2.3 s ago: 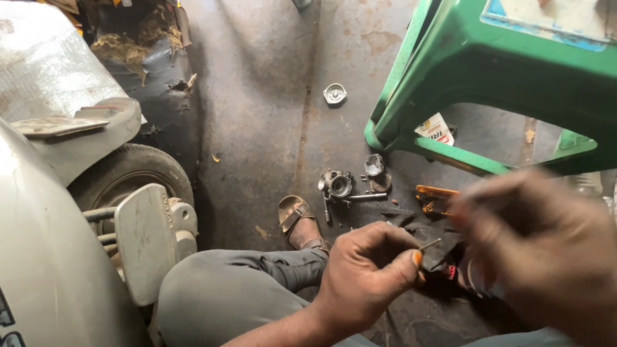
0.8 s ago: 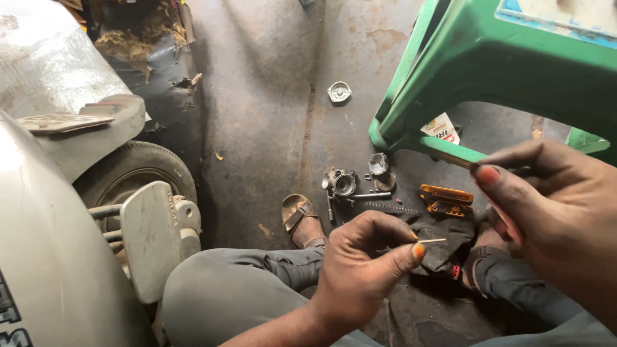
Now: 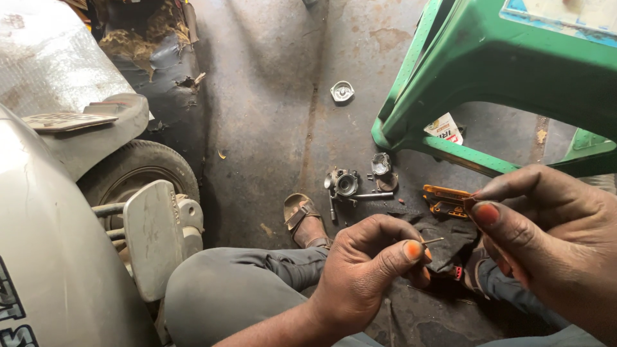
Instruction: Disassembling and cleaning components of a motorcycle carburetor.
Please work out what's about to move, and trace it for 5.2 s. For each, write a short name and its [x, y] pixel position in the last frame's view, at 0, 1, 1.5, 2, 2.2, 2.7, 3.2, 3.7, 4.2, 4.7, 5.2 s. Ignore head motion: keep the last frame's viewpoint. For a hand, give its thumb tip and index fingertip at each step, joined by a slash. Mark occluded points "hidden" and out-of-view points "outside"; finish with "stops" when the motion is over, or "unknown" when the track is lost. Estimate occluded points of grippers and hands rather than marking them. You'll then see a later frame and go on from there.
thin brass carburetor needle: [432, 241] [436, 249] [441, 252] [434, 246] [433, 244] [439, 251] [433, 251] [440, 261] [441, 264] [409, 255] [419, 261]
small thin abrasive strip: [467, 199] [442, 229] [454, 163] [437, 207] [437, 226] [455, 192] [447, 200] [431, 218] [423, 224] [409, 231] [439, 249]
left hand: [409, 248]/[418, 245] [417, 258]/[426, 256] [420, 259]/[431, 260] [417, 255]/[428, 274] [416, 254]/[428, 274] [421, 256]/[433, 279] [419, 255]/[429, 273] [425, 275]/[422, 276] [428, 282]/[420, 276] [417, 270]/[415, 256] [418, 265]/[411, 254]
right hand: [487, 211]/[483, 205] [474, 218]/[472, 214] [470, 203]/[466, 202] [455, 222]/[454, 216] [468, 220]/[466, 213] [468, 203]/[464, 201] [470, 211]/[471, 201] [443, 236]/[447, 217] [442, 241]/[445, 220] [425, 252]/[420, 230] [456, 255]/[454, 241]

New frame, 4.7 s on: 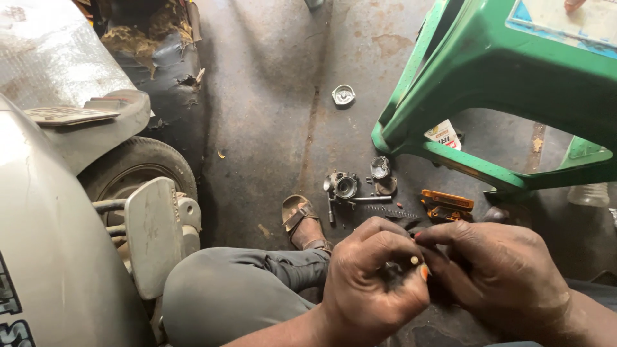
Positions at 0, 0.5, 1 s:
thin brass carburetor needle: [415, 260] [425, 267] hidden
small thin abrasive strip: [413, 236] [442, 255] [436, 228]
left hand: [422, 275]/[421, 261] [423, 270]/[417, 259] [435, 280]/[430, 266]
right hand: [429, 257]/[424, 235] [459, 261]/[457, 247] [451, 253]/[450, 244]

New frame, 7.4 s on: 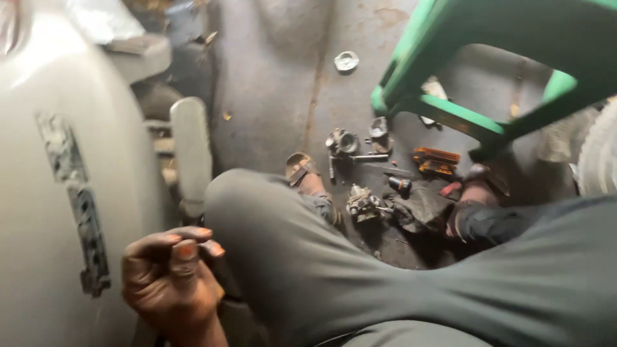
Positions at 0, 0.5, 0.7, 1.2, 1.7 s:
left hand: [189, 239]/[184, 239] [271, 281]/[275, 278] [248, 272]/[250, 266] [242, 174]/[244, 155] [265, 124]/[270, 116]

